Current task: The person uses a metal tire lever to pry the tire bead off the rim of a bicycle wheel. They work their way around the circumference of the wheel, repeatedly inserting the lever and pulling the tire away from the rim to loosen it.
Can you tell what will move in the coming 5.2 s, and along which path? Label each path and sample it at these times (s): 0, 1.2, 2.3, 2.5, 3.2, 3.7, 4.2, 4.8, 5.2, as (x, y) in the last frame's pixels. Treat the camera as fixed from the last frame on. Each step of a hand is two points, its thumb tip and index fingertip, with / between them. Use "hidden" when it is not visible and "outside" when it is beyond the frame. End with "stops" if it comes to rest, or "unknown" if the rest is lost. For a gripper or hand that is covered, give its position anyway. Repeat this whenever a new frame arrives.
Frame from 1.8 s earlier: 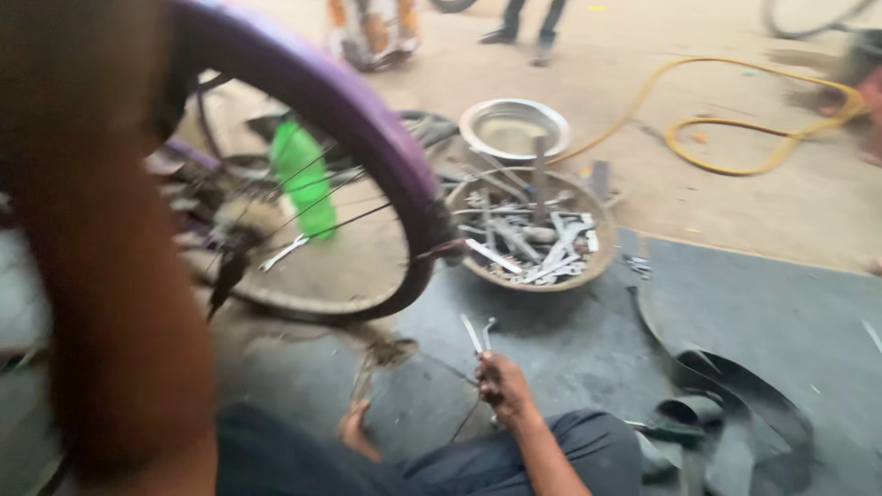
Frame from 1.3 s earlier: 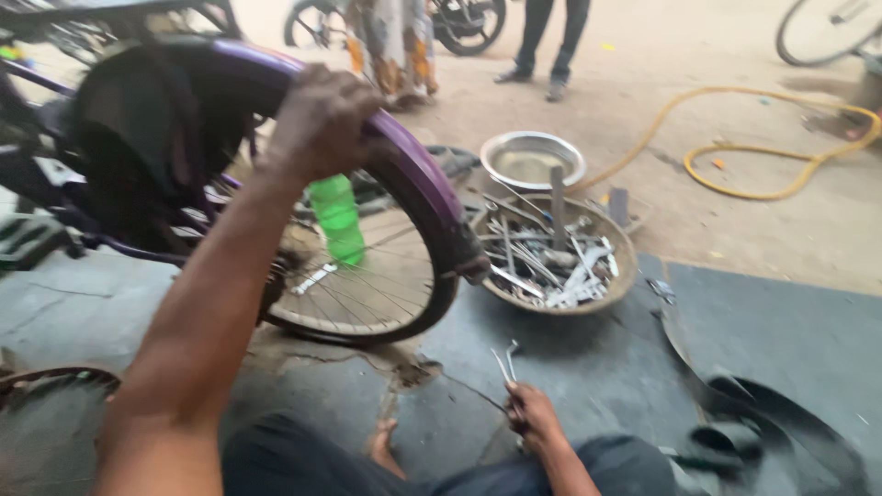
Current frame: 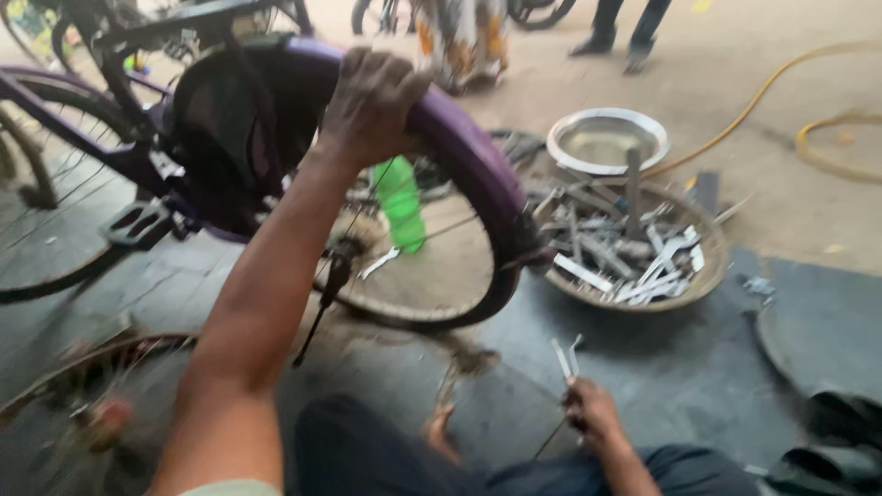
purple bicycle: (248, 165) (247, 191) (305, 211) (258, 177) (266, 182) (286, 174) (274, 178) (283, 181) (275, 186)
red-handled narrow tire lever: (572, 386) (583, 397) (576, 389) (579, 372) (529, 215) (541, 329) (590, 354) (585, 365) (576, 364)
brown-handled flat tire lever: (576, 391) (587, 406) (579, 399) (581, 381) (535, 223) (532, 324) (565, 364) (569, 370) (557, 369)
left hand: (429, 146)/(429, 75) (425, 151)/(403, 111) (465, 165)/(449, 156) (464, 158)/(450, 147) (489, 316)/(469, 291) (501, 314)/(492, 295) (500, 311)/(494, 299) (504, 316)/(495, 302) (521, 290)/(513, 278)
right hand: (565, 371)/(559, 375) (580, 377)/(571, 377) (571, 386)/(568, 397) (577, 374)/(572, 371) (523, 230)/(533, 228) (533, 359)/(542, 344) (591, 384)/(579, 370) (573, 382)/(583, 384) (570, 385)/(575, 377)

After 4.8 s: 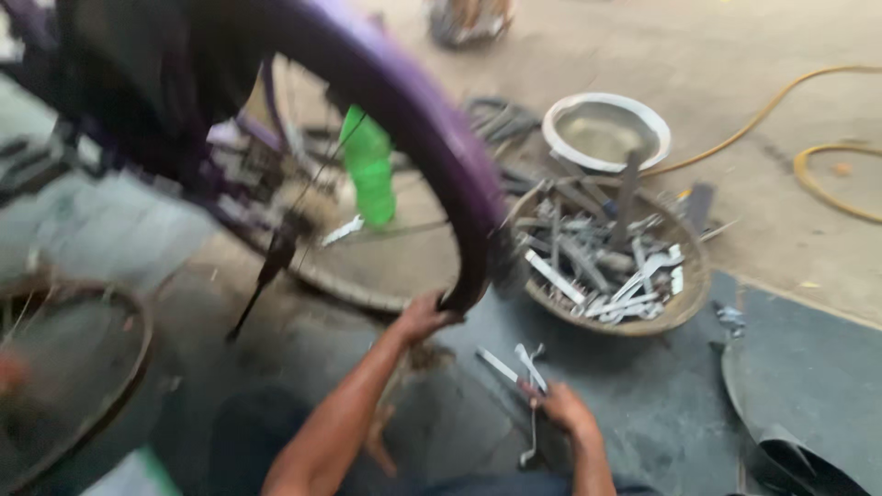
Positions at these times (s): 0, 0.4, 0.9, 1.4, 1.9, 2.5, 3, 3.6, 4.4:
purple bicycle: (227, 138) (211, 147) (198, 156) (212, 177) (286, 179) (200, 166) (170, 140) (171, 144) (273, 253)
red-handled narrow tire lever: (537, 379) (527, 374) (513, 382) (492, 422) (490, 430) (489, 425) (506, 402) (514, 393) (473, 382)
brown-handled flat tire lever: (521, 382) (508, 377) (498, 379) (480, 405) stops
left hand: (463, 322)/(456, 302) (483, 301)/(477, 285) (483, 293)/(470, 276) (442, 315)/(431, 281) (164, 156)/(142, 130) (400, 282)/(402, 277) (461, 294)/(441, 274) (471, 299)/(469, 284) (471, 304)/(466, 291)
right hand: (523, 396)/(532, 397) (519, 397)/(525, 388) (506, 394)/(511, 395) (494, 416)/(500, 406) (494, 421)/(503, 417) (490, 416)/(499, 414) (502, 387)/(504, 371) (523, 388)/(515, 370) (506, 368)/(498, 349)

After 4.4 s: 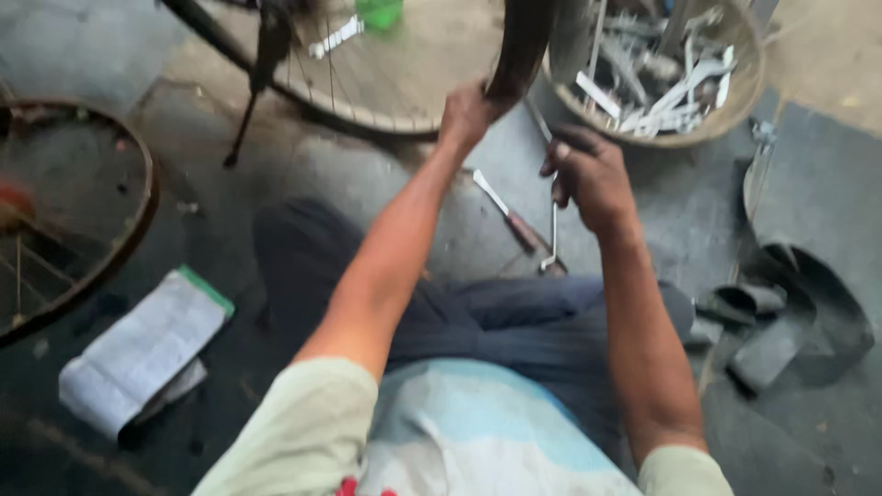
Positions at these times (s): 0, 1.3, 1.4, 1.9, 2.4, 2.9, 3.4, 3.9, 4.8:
purple bicycle: (283, 28) outside outside outside outside outside (353, 105) outside outside
red-handled narrow tire lever: (546, 138) (426, 78) (440, 103) (523, 79) (532, 85) (548, 105) (558, 101) stops
left hand: (510, 96)/(504, 83) (495, 104)/(493, 86) (501, 104)/(500, 85) (511, 100)/(504, 78) (497, 122)/(489, 63) (466, 168)/(480, 107) (465, 150)/(456, 127) (474, 131)/(470, 101) outside
right hand: (558, 148)/(547, 133) (426, 71)/(397, 80) (441, 84)/(407, 97) (527, 123)/(533, 110) (555, 77)/(530, 86) (611, 54)/(586, 83) (544, 234)/(551, 231) (506, 223)/(517, 219) (519, 235)/(515, 218)

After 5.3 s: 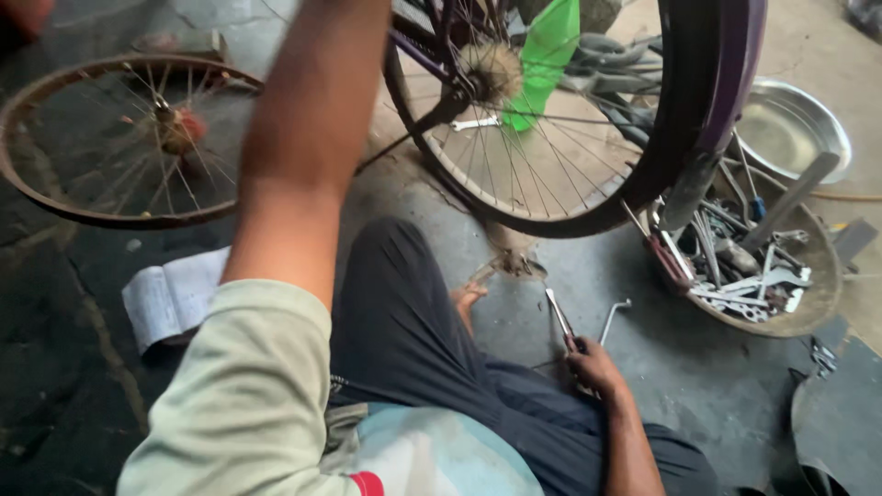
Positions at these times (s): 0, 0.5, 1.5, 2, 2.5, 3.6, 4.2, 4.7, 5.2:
brown-handled flat tire lever: (568, 335) (570, 337) (610, 323) (669, 349) (692, 354) (686, 201) (688, 182) (672, 187) (614, 177)
right hand: (563, 353)/(562, 343) (556, 350)/(557, 346) (594, 321)/(585, 339) (659, 335)/(642, 341) (684, 351)/(655, 348) (683, 237)/(679, 216) (674, 204)/(678, 191) (639, 214)/(646, 194) (595, 192)/(611, 188)

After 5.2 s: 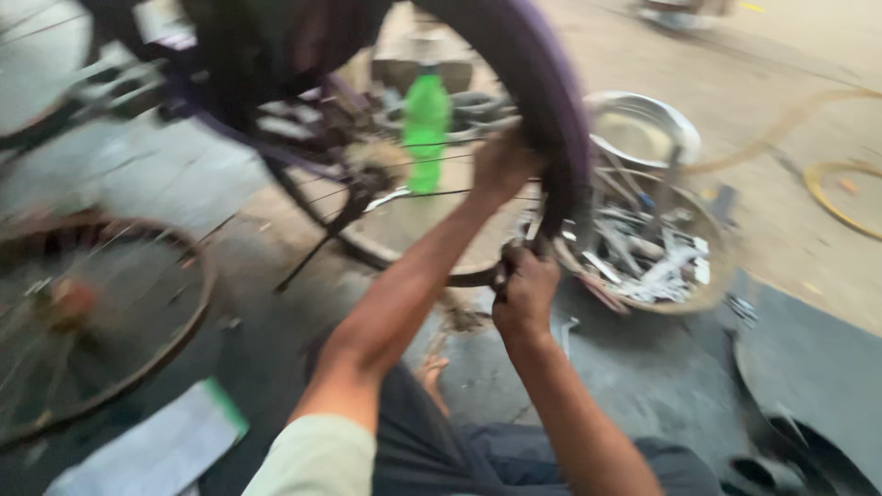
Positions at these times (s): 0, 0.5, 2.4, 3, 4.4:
purple bicycle: (296, 103) (307, 88) stops
red-handled narrow tire lever: (593, 282) (593, 282) (514, 282) (505, 331) (568, 304)
brown-handled flat tire lever: (521, 245) (503, 203) (484, 193) (483, 213) (493, 219)
left hand: (556, 152)/(549, 129) (501, 217)/(481, 138) (491, 204)/(471, 178) (479, 220)/(471, 163) (505, 235)/(491, 198)
right hand: (511, 249)/(523, 241) (448, 176)/(458, 167) (489, 281)/(496, 268) (499, 335)/(496, 335) (563, 316)/(554, 301)

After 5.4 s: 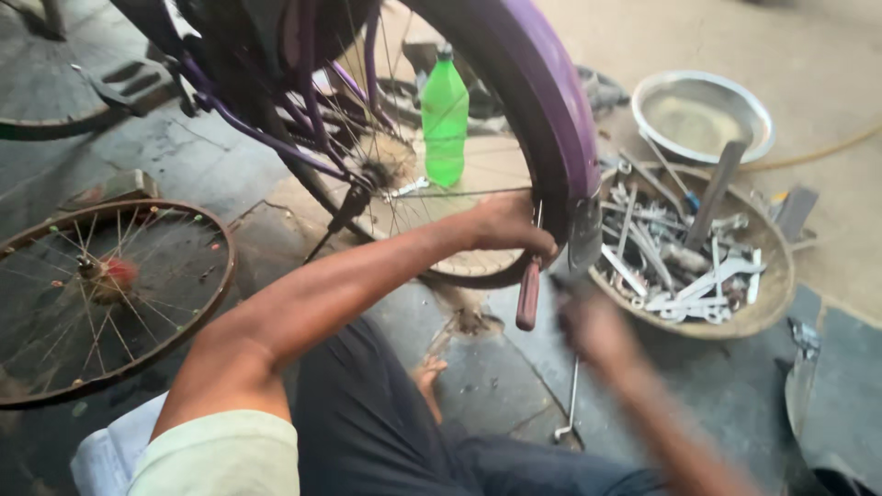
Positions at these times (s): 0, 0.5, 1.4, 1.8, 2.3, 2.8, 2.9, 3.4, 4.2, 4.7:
red-handled narrow tire lever: (568, 303) (513, 288) (410, 255) (442, 301) (468, 339) (528, 429) (544, 440) (557, 383) (497, 385) (497, 385)
brown-handled flat tire lever: (531, 273) (534, 256) (494, 261) (495, 199) (498, 205) (474, 211) stops
left hand: (545, 255)/(544, 244) (546, 235)/(552, 221) (513, 232)/(536, 202) (513, 204)/(524, 191) (516, 204)/(502, 192) (479, 213)/(473, 186) (479, 208)/(471, 189) (454, 231)/(445, 201) (438, 216)/(429, 203) (400, 194)/(399, 176)
right hand: (551, 294)/(546, 276) (503, 280)/(499, 281) (462, 196)/(443, 196) (437, 222)/(435, 229) (514, 287)/(502, 293) (581, 360)/(558, 362) (568, 385)/(548, 383) (556, 367)/(571, 349) (458, 203)/(452, 211) (451, 202)/(440, 216)

